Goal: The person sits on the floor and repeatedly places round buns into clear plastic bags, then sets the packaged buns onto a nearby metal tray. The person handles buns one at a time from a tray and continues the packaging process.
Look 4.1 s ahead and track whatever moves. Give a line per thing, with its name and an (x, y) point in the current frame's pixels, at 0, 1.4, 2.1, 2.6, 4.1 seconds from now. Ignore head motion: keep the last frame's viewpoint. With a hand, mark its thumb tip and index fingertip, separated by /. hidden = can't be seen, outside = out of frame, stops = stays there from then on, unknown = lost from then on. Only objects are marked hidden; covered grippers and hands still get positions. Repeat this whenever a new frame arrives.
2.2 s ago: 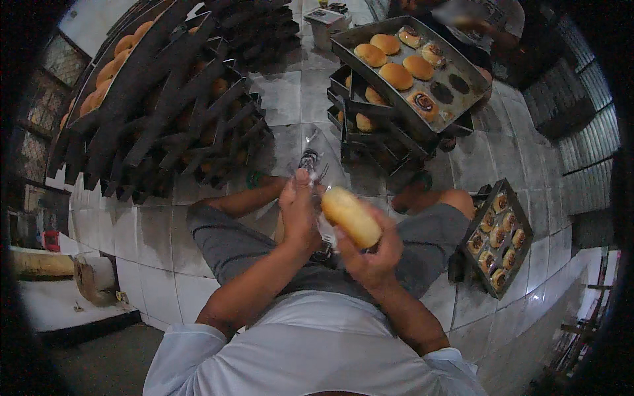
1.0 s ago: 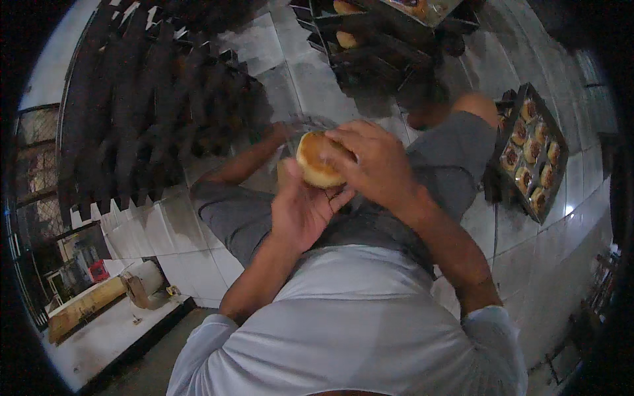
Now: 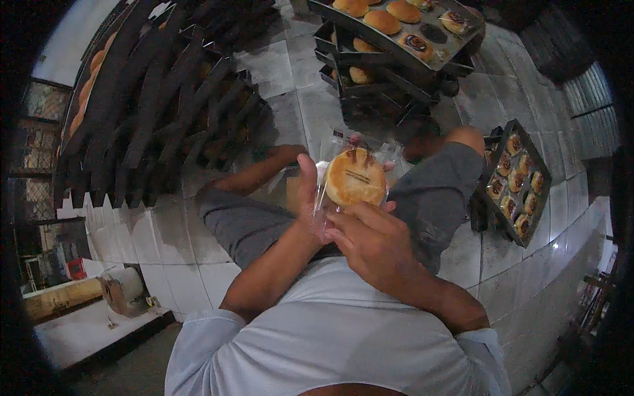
round golden bun: (356, 179) (414, 202) (422, 198) (409, 213) (439, 36)
clear printed plastic bag: (354, 178) (413, 204) (423, 196) (411, 213) (439, 36)
left hand: (300, 154)/(359, 140) (404, 167)/(401, 175) (395, 196)/(391, 200) (388, 214)/(381, 210) (283, 149)/(286, 154)
right hand: (332, 235)/(333, 219) (460, 185)/(454, 189) (460, 221)/(461, 227) (445, 213)/(447, 202) (355, 62)/(358, 72)

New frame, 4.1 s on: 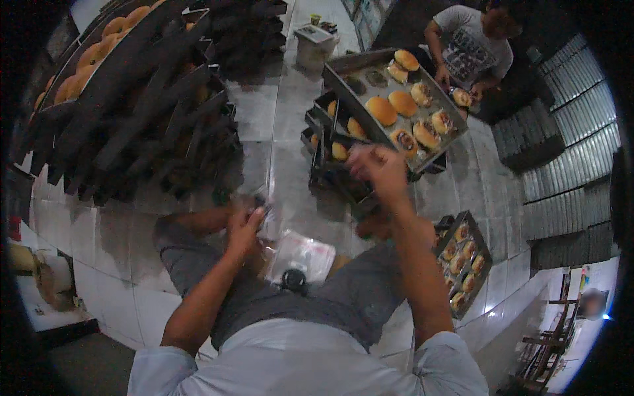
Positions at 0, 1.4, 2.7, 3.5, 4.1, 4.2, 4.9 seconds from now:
round golden bun: (380, 110) (328, 229) (326, 237) (319, 237) (375, 286) (374, 287) (397, 252)
clear printed plastic bag: (256, 210) (296, 207) (324, 244) (322, 246) (380, 278) (376, 287) (400, 251)
left hand: (260, 209)/(260, 213) (330, 256)/(313, 218) (274, 231)/(305, 244) (295, 218)/(339, 226) (376, 256)/(370, 255) (377, 257)/(371, 257) (385, 224)/(382, 222)
right hand: (357, 153)/(355, 162) (350, 256)/(342, 230) (328, 258)/(331, 252) (357, 369)/(362, 357) (409, 273)/(403, 272) (404, 270)/(398, 270) (432, 259)/(430, 267)

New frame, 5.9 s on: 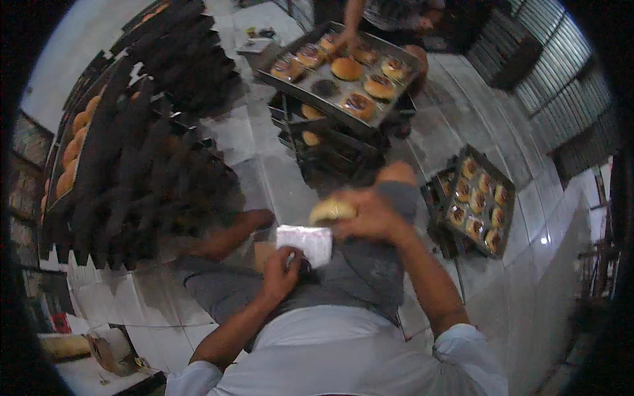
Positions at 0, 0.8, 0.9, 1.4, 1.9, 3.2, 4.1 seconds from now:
round golden bun: (379, 87) (379, 87) (379, 87) (379, 87) (425, 101) (498, 233) (498, 233)
clear printed plastic bag: (379, 87) (379, 87) (379, 87) (379, 87) (425, 101) (498, 233) (498, 233)
round golden bun: (333, 212) (316, 87) (316, 87) (316, 87) (360, 88) (477, 207) (477, 207)
clear printed plastic bag: (333, 212) (316, 87) (316, 87) (316, 87) (360, 88) (477, 207) (477, 207)
metal baking tray: (341, 74) (341, 74) (341, 74) (337, 73) (379, 76) (488, 206) (488, 206)
clear printed plastic bag: hidden (301, 235) (293, 210) (208, 255) (221, 239) (251, 226) (256, 192)
round golden bun: hidden hidden hidden hidden hidden (396, 99) (325, 198)
left hand: (302, 264)/(302, 251) (312, 278)/(307, 267) (318, 258)/(313, 253) (210, 265)/(210, 260) (219, 257)/(220, 251) (231, 239)/(231, 233) (253, 198)/(265, 206)
right hand: (340, 217)/(340, 198) (318, 237)/(319, 233) (317, 219)/(318, 218) (382, 114)/(380, 123) (422, 147)/(419, 148) (378, 122)/(381, 120) (329, 198)/(334, 179)

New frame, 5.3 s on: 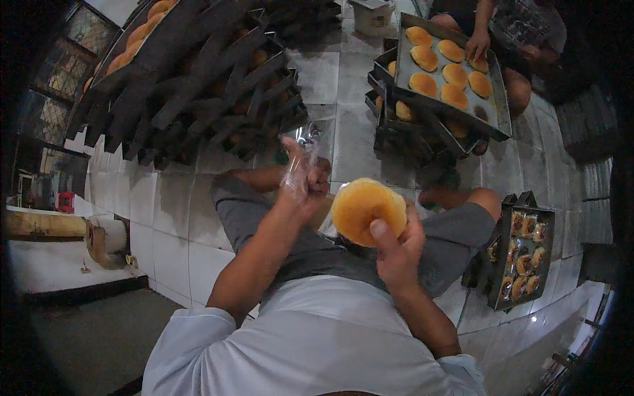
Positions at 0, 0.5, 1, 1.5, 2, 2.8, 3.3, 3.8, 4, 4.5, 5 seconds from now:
clear printed plastic bag: (307, 148) (324, 139) (318, 168) (352, 169) (362, 199) (388, 212) (382, 198) (429, 261) (437, 239) (422, 253) (444, 233)
round golden bun: (369, 212) (363, 173) (359, 197) (350, 186) (365, 196) (393, 206) (384, 190) (431, 260) (431, 247) (421, 256) (443, 234)
left hand: (293, 137)/(314, 157) (304, 149)/(326, 156) (295, 169)/(305, 159) (325, 179)/(346, 175) (330, 207)/(333, 211) (365, 170)/(405, 188) (336, 156)/(391, 164) (392, 211)/(438, 233) (418, 226)/(414, 225) (419, 213)/(414, 217) (426, 187)/(423, 190)
right hand: (373, 225)/(388, 199) (372, 172)/(386, 155) (350, 222)/(359, 182) (351, 195)/(359, 177) (372, 194)/(378, 197) (401, 206)/(424, 172) (351, 252)/(358, 241) (435, 277)/(451, 251) (456, 249)/(454, 243) (446, 240)/(439, 239) (478, 229)/(474, 235)

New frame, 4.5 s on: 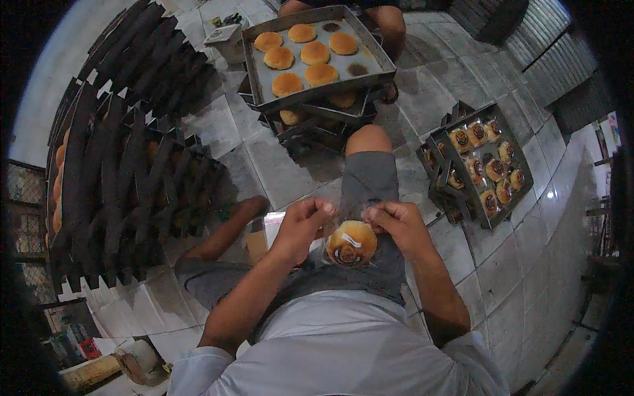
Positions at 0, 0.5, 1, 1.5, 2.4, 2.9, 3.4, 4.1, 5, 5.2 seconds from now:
clear printed plastic bag: (352, 241) (355, 210) (365, 239) (323, 223) (361, 66) stops
round golden bun: (352, 244) (355, 211) (364, 239) (323, 223) (361, 66) stops
round golden bun: (321, 74) (321, 74) (321, 74) (321, 74) (321, 74) (334, 75) (307, 200) (262, 210) (268, 236) (277, 215)
clear printed plastic bag: hidden hidden hidden hidden (258, 192) (215, 226) (229, 205) (215, 212) (259, 215) (279, 225)
left hand: (330, 206)/(331, 211) (313, 184)/(313, 187) (333, 254)/(329, 251) (306, 240)/(303, 233) (300, 243)/(299, 238) (210, 232)/(214, 232) (225, 200)/(231, 206) (226, 224)/(233, 214) (270, 249)/(263, 225) (270, 236)/(279, 241)
right hand: (370, 213)/(366, 215) (395, 185)/(397, 192) (390, 242)/(394, 239) (328, 226)/(327, 197) (281, 195)/(281, 199) (328, 69)/(333, 66) (309, 186)/(306, 180) (260, 214)/(260, 203) (271, 226)/(271, 214) (291, 210)/(295, 210)

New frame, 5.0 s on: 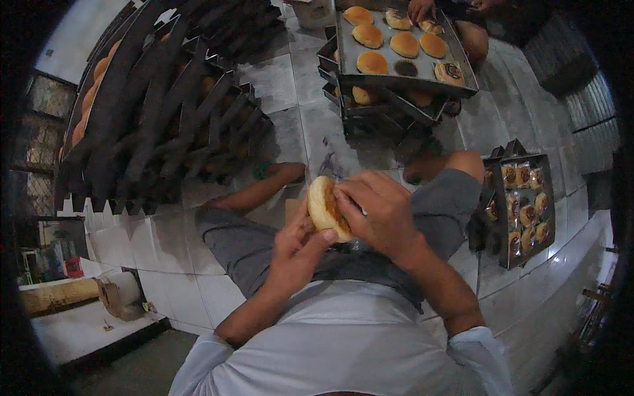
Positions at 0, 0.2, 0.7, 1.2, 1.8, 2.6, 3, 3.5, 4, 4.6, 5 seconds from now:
round golden bun: (329, 208) (338, 189) (345, 208) (348, 192) (370, 189) (445, 236) (415, 246) (435, 217) (414, 244) (436, 90) (411, 67)
clear printed plastic bag: (329, 183) (338, 199) (345, 213) (350, 198) (370, 194) (439, 240) (414, 244) (434, 216) (414, 244) (436, 90) (411, 67)
left hand: (331, 222)/(326, 195) (328, 208)/(330, 215) (301, 171)/(362, 174) (314, 167)/(344, 168) (337, 158)/(374, 165) (370, 197)/(386, 198) (407, 210)/(406, 207) (401, 186)/(400, 187) (382, 249)/(375, 247) (322, 228)/(321, 225) (325, 233)/(332, 217)
right hand: (340, 199)/(344, 186) (356, 188)/(360, 189) (363, 246)/(362, 232) (347, 294)/(352, 289) (361, 288)/(368, 279) (445, 255)/(454, 234) (437, 217)/(433, 216) (472, 212)/(468, 217) (437, 251)/(438, 248) (428, 108)/(447, 77) (366, 138)/(369, 127)

